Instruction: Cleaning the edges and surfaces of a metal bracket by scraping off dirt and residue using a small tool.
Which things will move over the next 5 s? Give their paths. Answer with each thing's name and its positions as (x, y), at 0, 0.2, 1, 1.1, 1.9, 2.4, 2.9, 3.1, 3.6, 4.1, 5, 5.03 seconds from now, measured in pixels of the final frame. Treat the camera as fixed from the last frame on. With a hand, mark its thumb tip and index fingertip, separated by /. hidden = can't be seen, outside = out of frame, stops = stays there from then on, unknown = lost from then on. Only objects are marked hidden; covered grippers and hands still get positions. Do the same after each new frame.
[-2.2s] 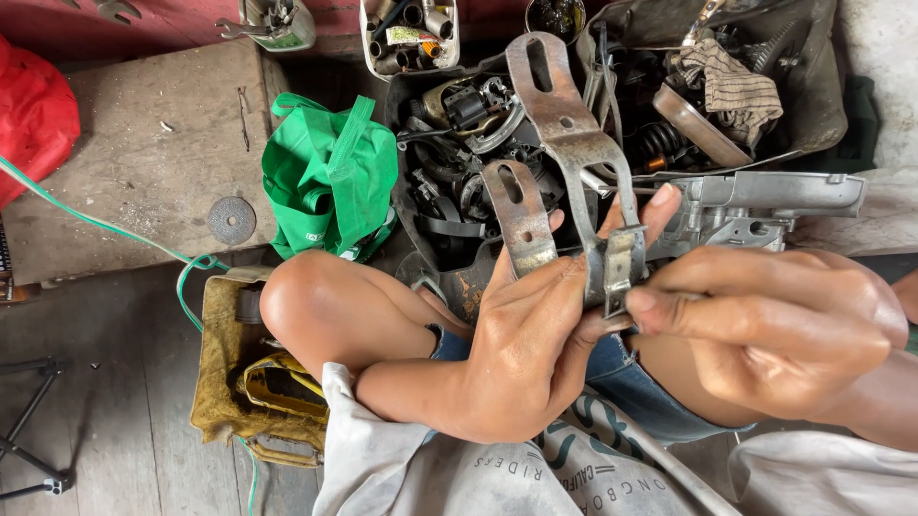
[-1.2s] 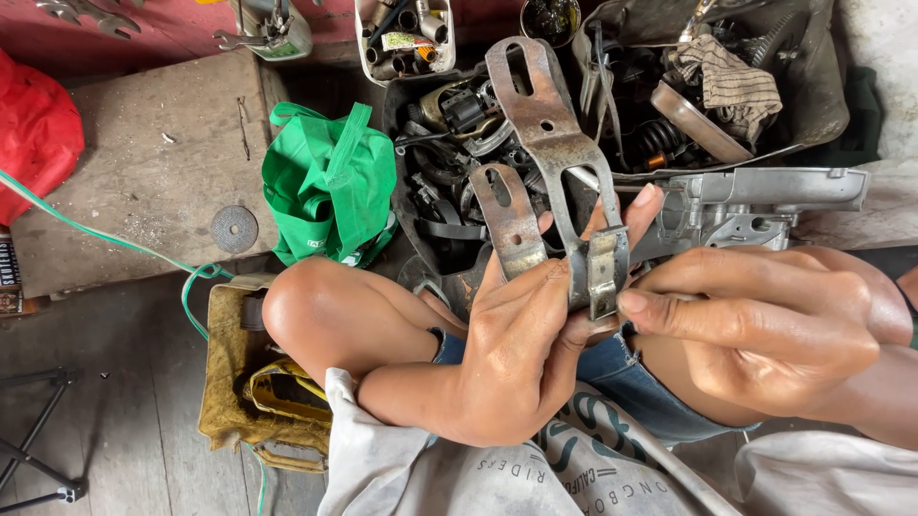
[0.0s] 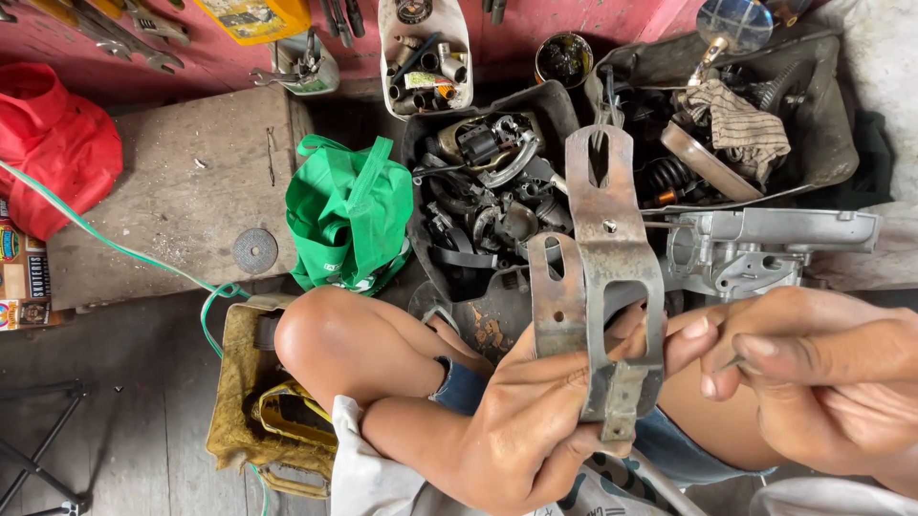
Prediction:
curved slotted metal bracket: (608, 294) (603, 288) (598, 277) (593, 278) (584, 279) (586, 278) (589, 277) (594, 276) (597, 279) (596, 276) (598, 302) (597, 301)
small thin metal scraper blade: (732, 364) (712, 366) (645, 342) (640, 343) (623, 344) hidden hidden hidden hidden hidden (681, 399) (674, 402)
left hand: (614, 433)/(640, 354) (608, 424)/(627, 379) (601, 401)/(628, 356) (599, 400)/(622, 353) (610, 392)/(619, 364) (609, 392)/(620, 333) (607, 393)/(622, 331) (610, 393)/(622, 332) (612, 396)/(623, 320) (609, 388)/(624, 312) (601, 426)/(629, 390) (601, 426)/(629, 392)
right hand: (752, 348)/(734, 368) (742, 358)/(719, 381) (697, 325)/(674, 328) (689, 322)/(667, 331) (677, 322)/(649, 333) (635, 350)/(649, 357) (638, 328)/(650, 357) (677, 314)/(662, 329) (652, 334)/(654, 351) (644, 346)/(665, 359) (706, 395)/(692, 390) (703, 402)/(696, 394)

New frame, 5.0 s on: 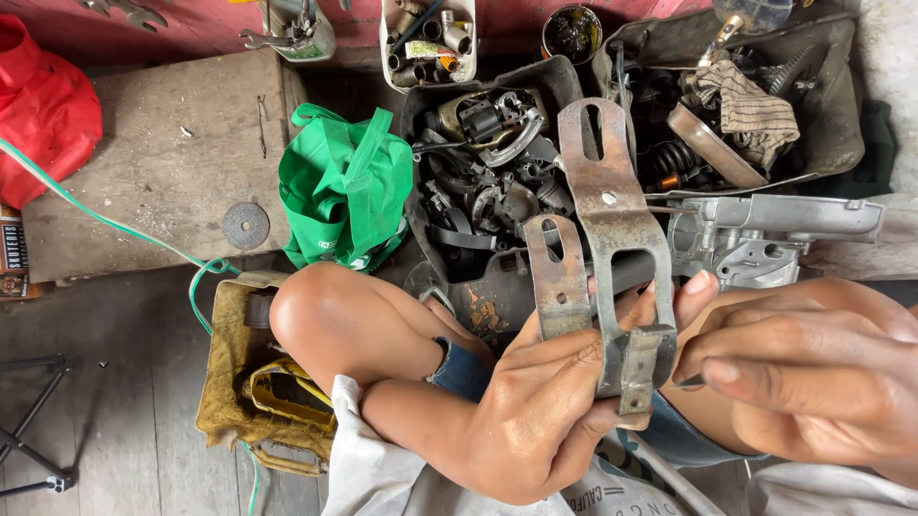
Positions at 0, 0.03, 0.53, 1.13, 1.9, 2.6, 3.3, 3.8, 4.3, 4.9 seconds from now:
curved slotted metal bracket: (611, 281) (611, 280) (603, 263) (594, 254) (591, 247) (568, 247) (584, 243) (599, 242) (602, 248) (605, 263)
small thin metal scraper blade: (690, 381) (683, 384) (657, 379) (650, 367) hidden hidden (633, 368) hidden hidden (665, 312)
left hand: (609, 408)/(643, 371) (610, 408)/(643, 374) (625, 390)/(643, 340) (614, 377)/(624, 373) (607, 367)/(620, 348) (589, 363)/(615, 306) (610, 364)/(626, 299) (615, 367)/(624, 306) (610, 371)/(638, 294) (614, 386)/(629, 318)
right hand: (715, 378)/(704, 373) (711, 385)/(707, 376) (668, 400)/(684, 383) (662, 382)/(684, 375) (642, 343)/(612, 273) (788, 256)/(788, 213) (644, 364)/(669, 367) (644, 342)/(674, 359) (666, 316)/(677, 336) (676, 304)/(701, 322)

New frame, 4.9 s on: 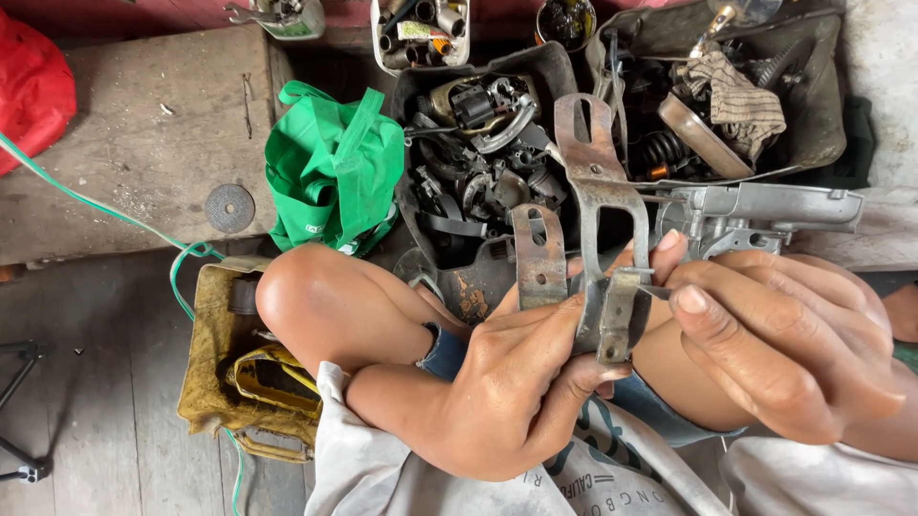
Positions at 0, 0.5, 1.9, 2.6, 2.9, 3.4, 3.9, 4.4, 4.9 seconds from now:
curved slotted metal bracket: (597, 241) (598, 250) (611, 260) (607, 254) (618, 254) (630, 279) (618, 273) (610, 267) (607, 257)
small thin metal scraper blade: (656, 291) (646, 247) (749, 244) (684, 233) (703, 249) (693, 286) (665, 281) hidden hidden
left hand: (604, 364)/(621, 295) (610, 343)/(606, 265) (634, 351)/(607, 269) (637, 338)/(597, 249) (647, 351)/(614, 273) (664, 380)/(621, 295) (645, 366)/(624, 303) (631, 360)/(621, 291) (630, 361)/(625, 292)
right hand: (666, 284)/(691, 300) (668, 232)/(672, 256) (747, 238)/(744, 232) (709, 251)/(655, 239) (726, 256)/(662, 239) (715, 290)/(685, 328) (692, 291)/(681, 277) (684, 279)/(685, 276) (659, 296)/(666, 292)

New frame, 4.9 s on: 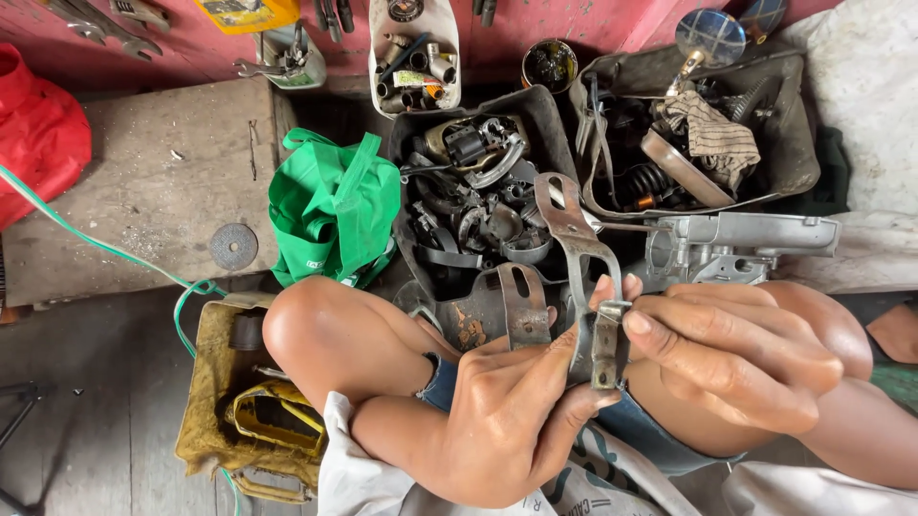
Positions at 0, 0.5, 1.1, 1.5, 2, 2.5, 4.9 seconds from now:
curved slotted metal bracket: (582, 294) (574, 291) (581, 289) (600, 310) (600, 313) (588, 293) (399, 291)
small thin metal scraper blade: hidden hidden hidden (787, 275) (747, 335) (705, 292) hidden
left hand: (608, 389)/(600, 325) (593, 387)/(591, 314) (597, 393)/(600, 332) (614, 437)/(618, 369) (617, 442)/(618, 373) (590, 361)/(609, 328) (373, 294)/(404, 244)
right hand: (634, 327)/(637, 324) (623, 330)/(630, 323) (641, 344)/(644, 341) (796, 300)/(814, 263) (757, 340)/(722, 342) (708, 281)/(713, 270) unknown

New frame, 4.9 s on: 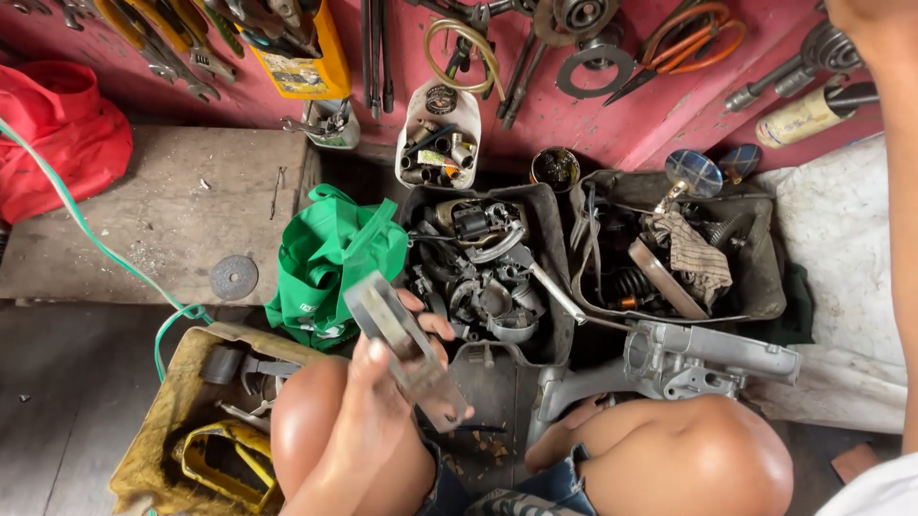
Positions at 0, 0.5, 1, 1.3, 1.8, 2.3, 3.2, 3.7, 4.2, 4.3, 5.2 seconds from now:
curved slotted metal bracket: (402, 344) (414, 370) (423, 365) (385, 405) (526, 423) (520, 428) (522, 467) (522, 474) (510, 489) (506, 481) (515, 479)
small thin metal scraper blade: hidden hidden hidden hidden (635, 387) (631, 429) hidden hidden hidden (611, 453) hidden
left hand: (380, 343)/(413, 302) (427, 410)/(422, 326) (440, 411)/(415, 322) (403, 466)/(398, 358) (575, 457)/(467, 378) (559, 455)/(489, 426) (533, 476)/(510, 440) (536, 484)/(517, 444) (520, 497)/(482, 467) (507, 504)/(473, 460) (527, 506)/(480, 469)

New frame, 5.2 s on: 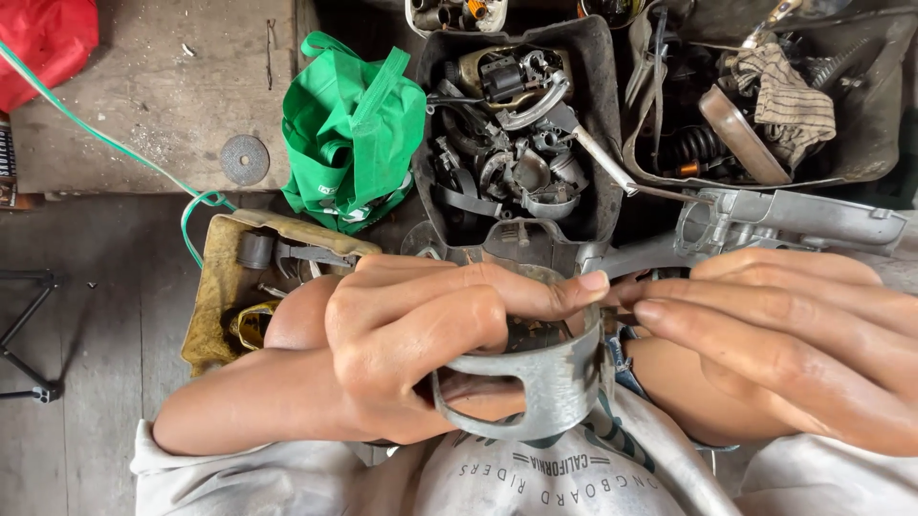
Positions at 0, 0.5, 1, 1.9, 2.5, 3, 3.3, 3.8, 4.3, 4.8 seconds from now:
curved slotted metal bracket: (531, 370) (529, 349) (552, 279) (559, 288) (549, 256) (573, 285) (581, 292) (597, 297) (623, 306) (628, 311)
small thin metal scraper blade: hidden hidden (714, 265) (686, 264) (725, 275) (721, 257) (675, 257) (683, 216) (682, 230) (684, 239)
left hand: (544, 402)/(487, 359) (561, 344)/(546, 301) (541, 274)/(535, 222) (539, 243)/(517, 257) (572, 343)/(504, 255) (569, 250)/(547, 259) (558, 227)/(607, 279) (568, 203)/(598, 264) (591, 233)/(632, 279) (605, 252)/(622, 293)
right hand: (685, 365)/(653, 313) (655, 326)/(634, 298) (749, 263)/(731, 253) (696, 257)/(685, 249) (734, 266)/(734, 248) (734, 251)/(755, 220) (706, 256)/(705, 234) (693, 236)/(701, 184) (706, 250)/(721, 231) (714, 263)/(710, 248)

